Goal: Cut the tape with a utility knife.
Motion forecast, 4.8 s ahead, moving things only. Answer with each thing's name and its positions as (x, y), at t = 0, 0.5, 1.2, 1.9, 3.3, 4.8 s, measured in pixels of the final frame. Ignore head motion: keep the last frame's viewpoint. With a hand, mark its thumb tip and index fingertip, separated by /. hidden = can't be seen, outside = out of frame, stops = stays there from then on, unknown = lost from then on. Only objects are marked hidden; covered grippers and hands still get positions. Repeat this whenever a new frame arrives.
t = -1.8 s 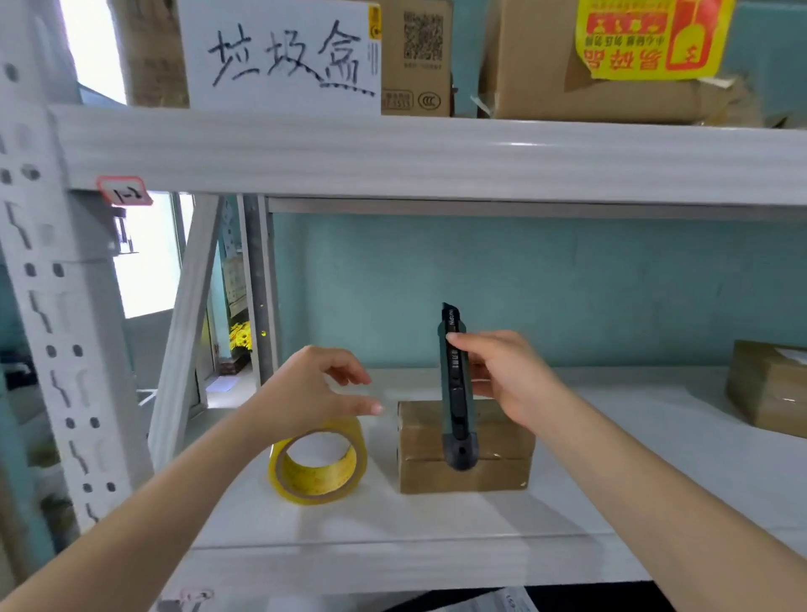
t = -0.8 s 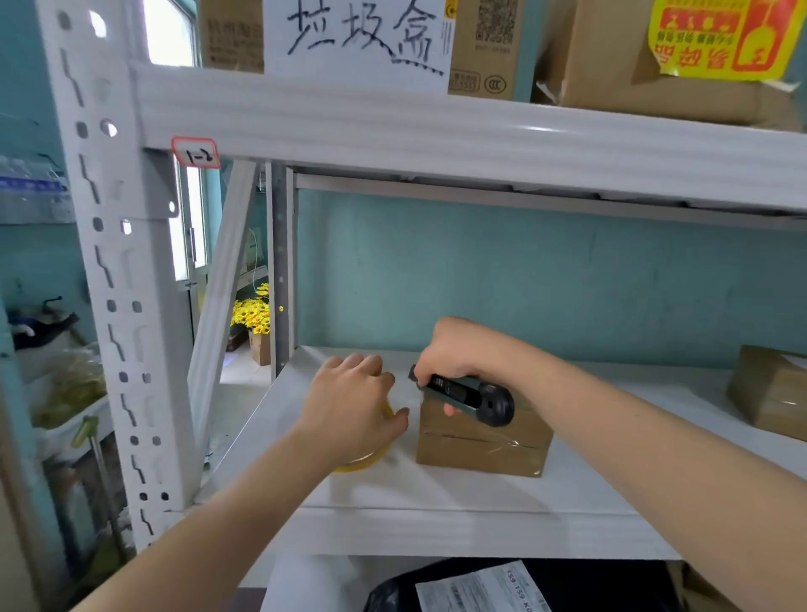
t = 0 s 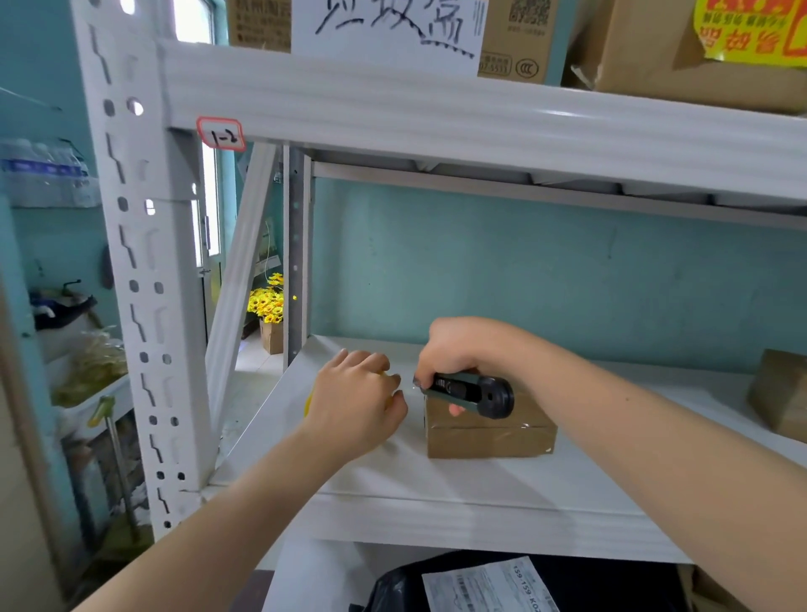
black utility knife: (469, 392) (510, 392) (491, 409) (500, 413) (629, 447) (629, 447)
yellowish roll of clear tape: (340, 411) (342, 407) (342, 410) (355, 414) (358, 407) (437, 358)
left hand: (391, 405)/(384, 413) (398, 406)/(393, 416) (396, 398)/(392, 410) (383, 381)/(390, 382) (366, 364)/(373, 357) (474, 301)/(450, 346)
right hand: (427, 382)/(438, 384) (452, 396)/(465, 395) (441, 395)/(450, 391) (449, 396)/(457, 391) (557, 377)/(561, 389) (446, 297)/(454, 307)

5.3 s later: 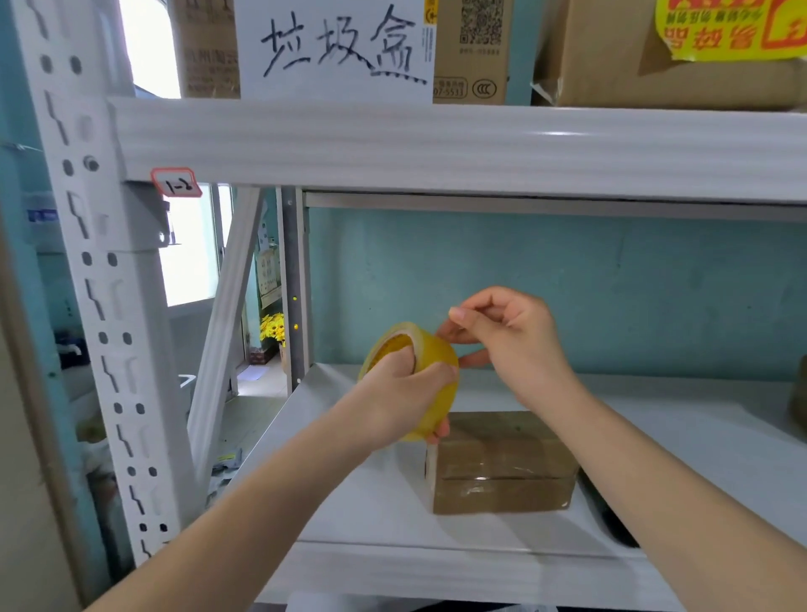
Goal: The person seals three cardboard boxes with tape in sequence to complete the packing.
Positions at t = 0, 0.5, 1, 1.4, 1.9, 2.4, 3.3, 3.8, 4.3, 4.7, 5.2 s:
yellowish roll of clear tape: (409, 379) (396, 362) (353, 323) (358, 334) (342, 344) (302, 388) (345, 425) (343, 435) stops
left hand: (452, 366)/(450, 381) (409, 303)/(459, 323) (423, 320)/(420, 315) (427, 332)/(427, 327) (411, 339)/(407, 333) (360, 364)/(356, 377) (359, 423)/(342, 430) (371, 397)/(385, 392) (455, 452)/(432, 399) (449, 428)/(415, 382) (445, 411)/(459, 411)
right hand: (450, 312)/(456, 319) (440, 327)/(436, 330) (454, 363)/(437, 352) (431, 368)/(441, 347) (415, 371)/(420, 375) (442, 383)/(460, 321) (476, 383)/(470, 378) (467, 376)/(466, 372) (466, 397)/(459, 406) (461, 395)/(476, 420) (530, 403)/(531, 419)

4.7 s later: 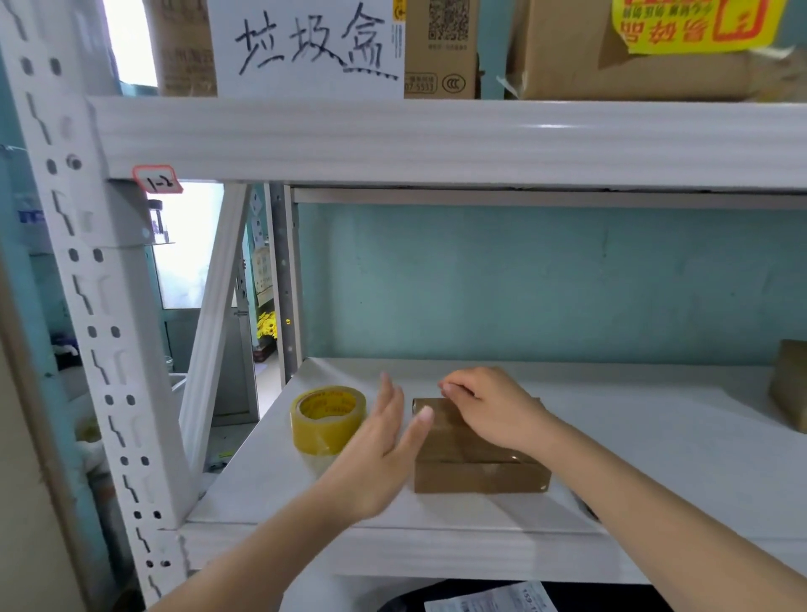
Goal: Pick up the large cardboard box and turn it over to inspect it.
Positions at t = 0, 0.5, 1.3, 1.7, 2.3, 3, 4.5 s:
small cardboard box: (480, 447) (479, 438) (455, 415) (437, 436) (436, 422) stops
left hand: (429, 413)/(400, 371) (429, 398)/(443, 398) (420, 408)/(418, 384) (415, 417)/(428, 425) (368, 323)/(377, 304) (488, 315)/(499, 292) outside
right hand: (445, 382)/(460, 407) (513, 389)/(515, 405) (474, 408)/(475, 389) (457, 428)/(451, 436) (490, 351)/(484, 340) (663, 336)/(655, 326) outside

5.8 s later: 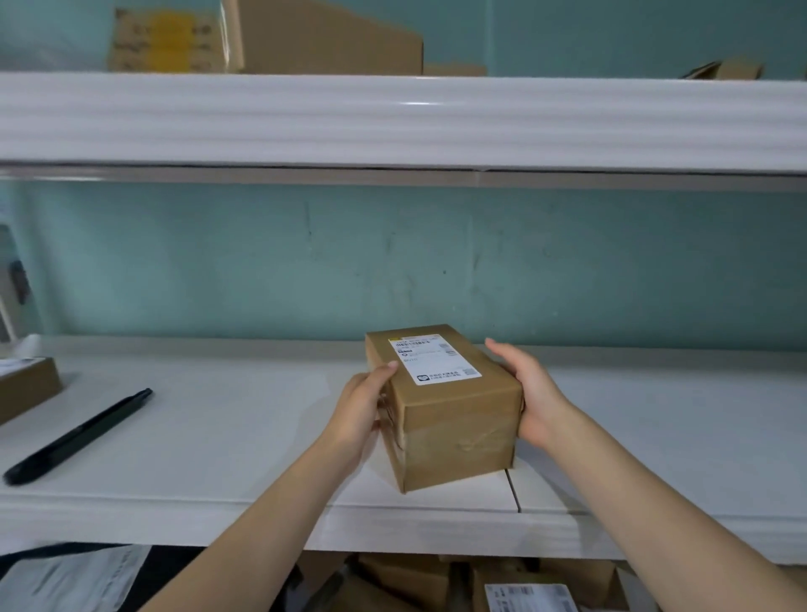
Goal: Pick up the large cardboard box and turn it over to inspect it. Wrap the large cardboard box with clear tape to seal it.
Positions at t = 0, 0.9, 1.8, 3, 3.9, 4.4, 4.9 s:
large cardboard box with shipping label: (444, 406) (427, 354) (443, 344) (404, 403) stops
left hand: (394, 363)/(400, 371) (381, 379)/(384, 327) (420, 356)/(415, 323) (349, 339)/(332, 326) (27, 352)/(28, 312) outside outside
right hand: (479, 344)/(458, 365) (477, 328)/(460, 323) (463, 336)/(444, 328) (417, 329)/(420, 328) (179, 315)/(168, 302) outside outside

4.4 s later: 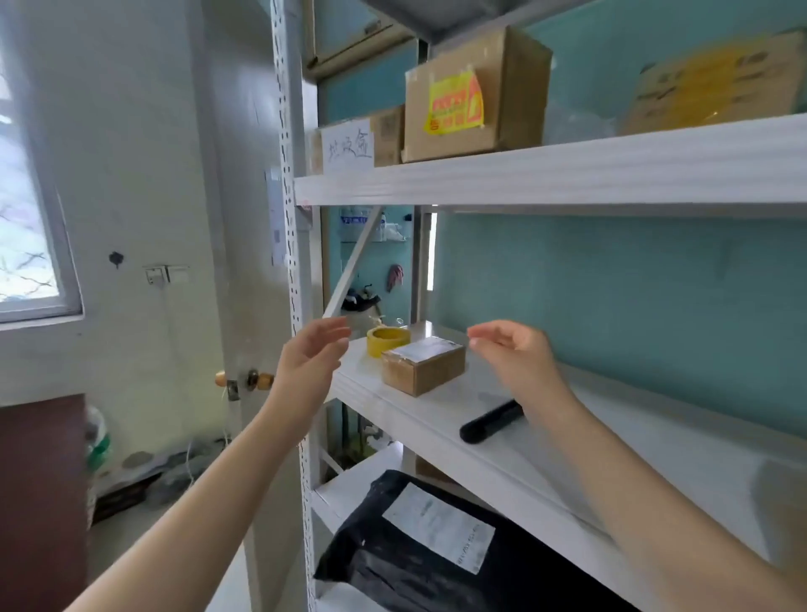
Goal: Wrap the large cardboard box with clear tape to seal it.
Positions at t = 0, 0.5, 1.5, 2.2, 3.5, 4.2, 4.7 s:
yellowish roll of clear tape: (388, 341) (388, 341) (382, 340) (497, 303) outside outside outside
left hand: (344, 338)/(352, 318) (304, 315)/(309, 301) (371, 302)/(373, 293) (484, 312)/(494, 291) outside outside outside
right hand: (471, 337)/(464, 330) (366, 300)/(361, 299) (367, 332)/(375, 330) (490, 282)/(481, 284) outside outside outside

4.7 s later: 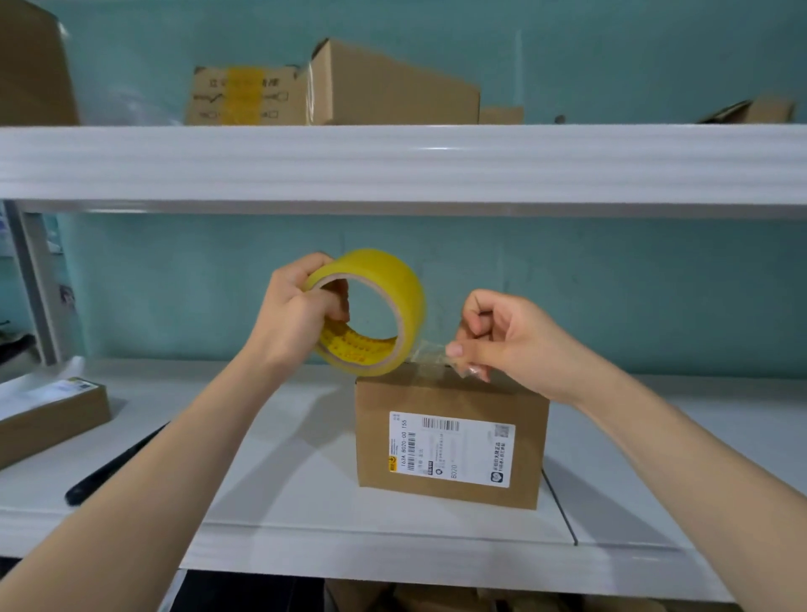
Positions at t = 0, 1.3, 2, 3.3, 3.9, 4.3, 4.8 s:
yellowish roll of clear tape: (364, 312) (363, 327) (348, 337) (351, 409) (352, 375) (336, 392) (341, 334)
left hand: (341, 315)/(344, 300) (350, 340)/(362, 346) (332, 332)/(311, 318) (352, 306)/(349, 343) (336, 310)/(345, 343) (343, 339)/(343, 389) (390, 296)/(330, 331)
right hand: (446, 350)/(479, 332) (448, 331)/(436, 324) (422, 278)/(408, 295) (374, 301)/(366, 302) (402, 272)/(397, 276) (379, 315)/(388, 313) (422, 305)/(423, 309)

